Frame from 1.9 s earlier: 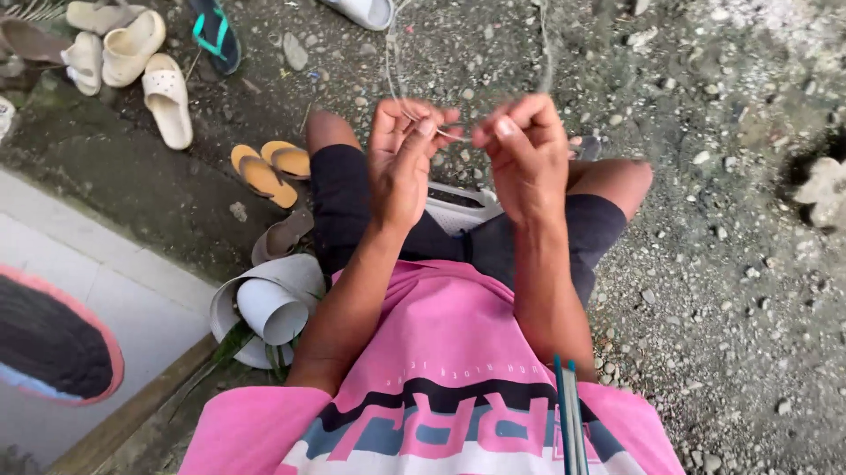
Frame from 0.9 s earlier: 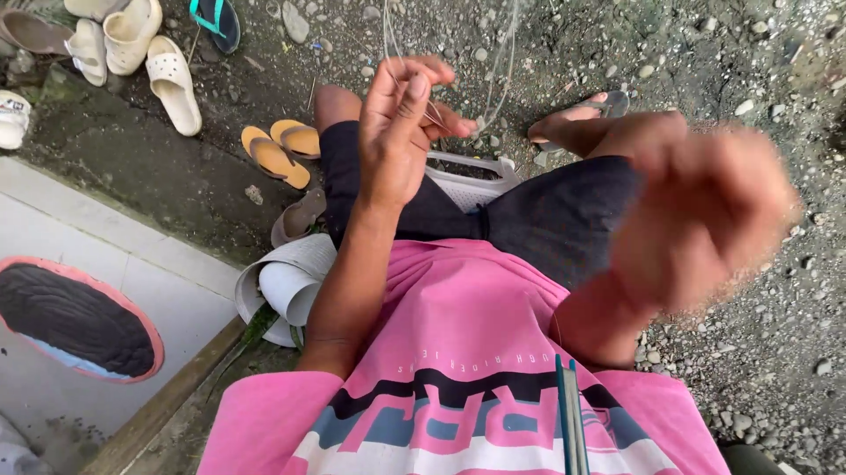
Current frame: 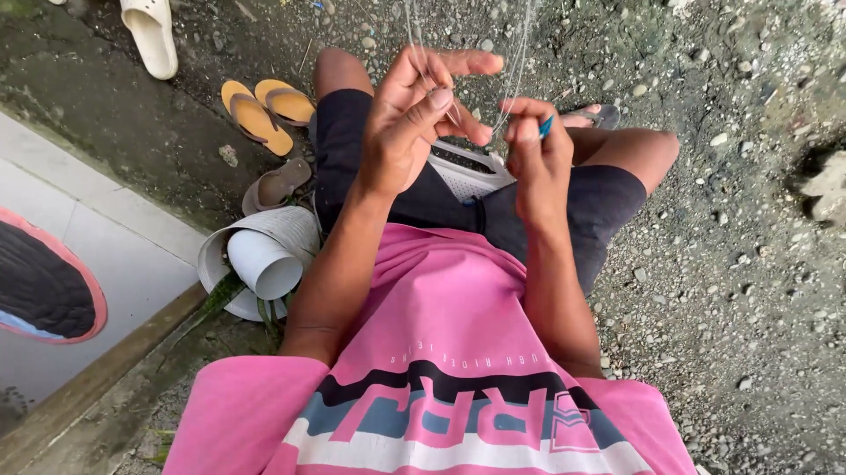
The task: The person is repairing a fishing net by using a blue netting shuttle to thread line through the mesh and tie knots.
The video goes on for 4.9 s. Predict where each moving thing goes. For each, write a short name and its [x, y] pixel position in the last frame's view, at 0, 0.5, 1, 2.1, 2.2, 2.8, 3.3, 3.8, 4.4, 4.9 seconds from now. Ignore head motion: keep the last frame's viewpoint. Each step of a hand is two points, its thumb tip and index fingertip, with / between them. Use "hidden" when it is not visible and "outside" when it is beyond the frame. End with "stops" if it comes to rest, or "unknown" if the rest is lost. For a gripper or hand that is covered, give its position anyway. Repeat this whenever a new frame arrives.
blue netting shuttle: [543, 129] [549, 110] [542, 112] [554, 109] [554, 109] [551, 111] [555, 113] [574, 103] [546, 114] [565, 105]
clear fishing net with edge line: [469, 73] [474, 81] [477, 87] [494, 83] [494, 84] [488, 84] [495, 84] [512, 95] [480, 85] [466, 93]
left hand: [446, 94]/[444, 91] [457, 94]/[418, 86] [462, 88]/[431, 85] [475, 93]/[444, 81] [476, 94]/[444, 81] [471, 89]/[442, 81] [434, 77]/[436, 70] [465, 67]/[477, 62] [458, 87]/[457, 78] [437, 93]/[427, 83]
right hand: [528, 121]/[507, 102] [499, 100]/[505, 97] [498, 100]/[504, 97] [511, 99]/[518, 92] [512, 99]/[519, 93] [510, 104]/[517, 98] [514, 105]/[518, 98] [529, 98]/[550, 105] [479, 109]/[475, 86] [497, 95]/[492, 94]

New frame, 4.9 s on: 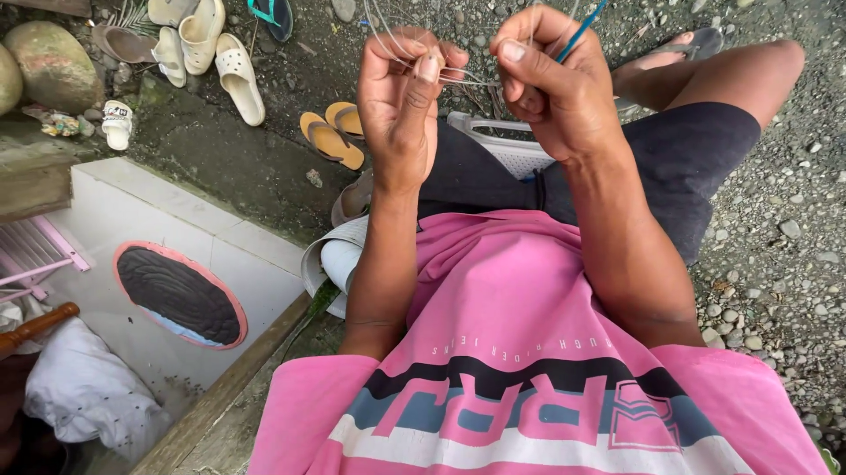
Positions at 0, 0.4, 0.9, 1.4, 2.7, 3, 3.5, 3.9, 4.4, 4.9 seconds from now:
blue netting shuttle: [576, 36] [575, 40] [527, 57] [484, 63] [473, 15] [477, 20] [497, 38] [483, 67] [555, 34] outside
clear fishing net with edge line: [465, 55] [464, 57] [423, 50] [421, 40] outside outside outside [437, 2] [431, 22] [444, 22]
left hand: [430, 63]/[419, 56] [441, 69]/[425, 62] [429, 73]/[416, 65] [420, 76]/[408, 67] [408, 44]/[401, 26] [404, 35]/[393, 18] [453, 38]/[456, 33] [429, 46]/[441, 43] [402, 56]/[417, 60] [473, 79]/[432, 77]
right hand: [501, 48]/[500, 49] [500, 50]/[500, 41] [462, 49]/[470, 41] [441, 65]/[448, 67] [423, 37]/[424, 33] [437, 30]/[446, 39] [466, 31]/[473, 41] [451, 50]/[461, 54] [573, 33]/[543, 20] outside

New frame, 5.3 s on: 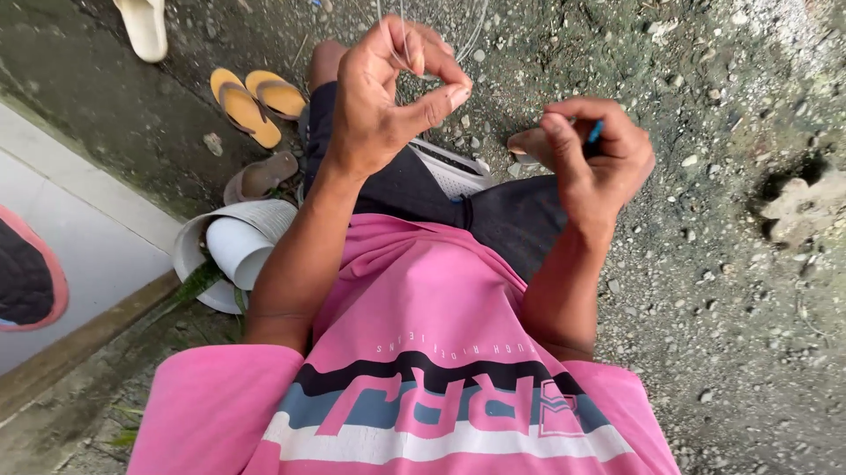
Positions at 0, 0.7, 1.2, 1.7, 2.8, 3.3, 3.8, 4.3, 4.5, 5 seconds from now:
blue netting shuttle: [594, 135] [574, 155] [582, 136] [596, 143] [568, 121] [510, 99] [544, 135] [549, 134] [542, 135] [531, 75]
clear fishing net with edge line: [434, 29] [442, 23] outside outside [482, 15] [490, 41] [516, 71] [524, 72] [522, 73] [493, 31]
left hand: [461, 90]/[419, 72] [476, 105]/[431, 83] [462, 101]/[406, 82] [475, 94]/[421, 75] [464, 81]/[446, 68] [456, 81]/[457, 84] [489, 103]/[495, 99] [501, 100]/[508, 93] [503, 94]/[508, 90] [476, 86]/[483, 79]
right hand: [547, 116]/[554, 113] [530, 134]/[531, 136] [533, 112]/[540, 115] [557, 123]/[560, 124] [519, 78]/[517, 79] [494, 80]/[496, 82] [528, 105]/[528, 109] [528, 96]/[530, 103] [526, 95]/[527, 100] [526, 71]/[525, 70]

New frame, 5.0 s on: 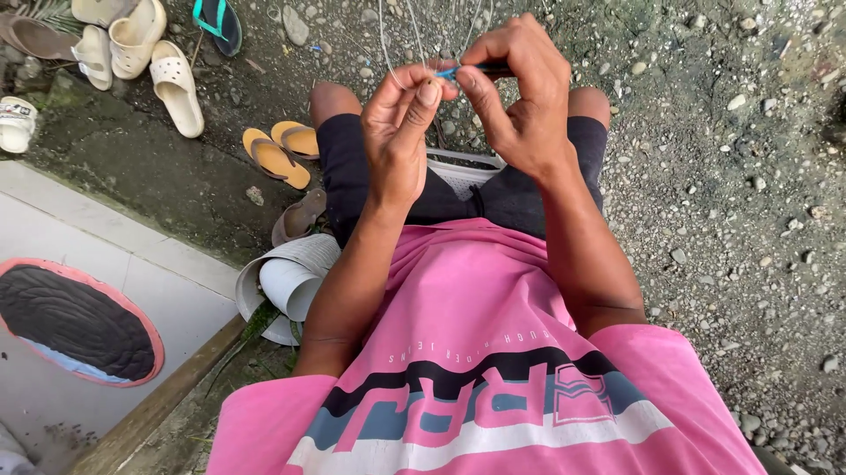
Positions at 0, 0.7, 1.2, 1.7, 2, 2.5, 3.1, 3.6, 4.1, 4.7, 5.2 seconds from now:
blue netting shuttle: [473, 70] [478, 68] [442, 79] [457, 117] [474, 82] [509, 163] [560, 158] [596, 140] [591, 116] [458, 84] [442, 64]
clear fishing net with edge line: [431, 40] [431, 14] [441, 2] outside [431, 7] [414, 17] [410, 36] [454, 52] [490, 1] [397, 39] [392, 27]
left hand: [432, 92]/[439, 84] [419, 96]/[423, 83] [430, 97]/[434, 78] [430, 83]/[439, 75] [434, 92]/[439, 78] [420, 96]/[427, 88] [395, 94]/[399, 84] [420, 80]/[435, 67] [462, 29]/[472, 17] [364, 77]/[364, 67] [374, 90]/[378, 84]
right hand: [464, 69]/[469, 66] [469, 57]/[473, 18] [433, 83]/[422, 46] [439, 139]/[468, 91] [452, 102]/[467, 59] [492, 167]/[493, 148] [516, 156]/[500, 148] [556, 142]/[537, 135] [546, 118]/[533, 107] [402, 85]/[416, 94] [385, 82]/[389, 81]

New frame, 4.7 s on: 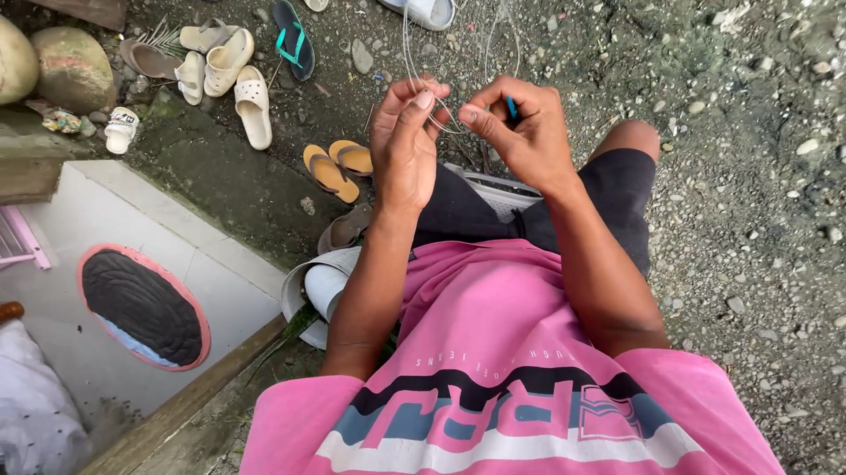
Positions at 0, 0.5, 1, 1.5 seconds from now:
blue netting shuttle: [512, 110] [499, 92] [484, 103] [501, 98]
left hand: [427, 100]/[428, 91] [435, 112]/[439, 107] [442, 114]/[440, 108] [456, 107]/[448, 105]
right hand: [460, 109]/[472, 117] [445, 105]/[449, 104] [465, 107]/[469, 106] [484, 107]/[489, 99]

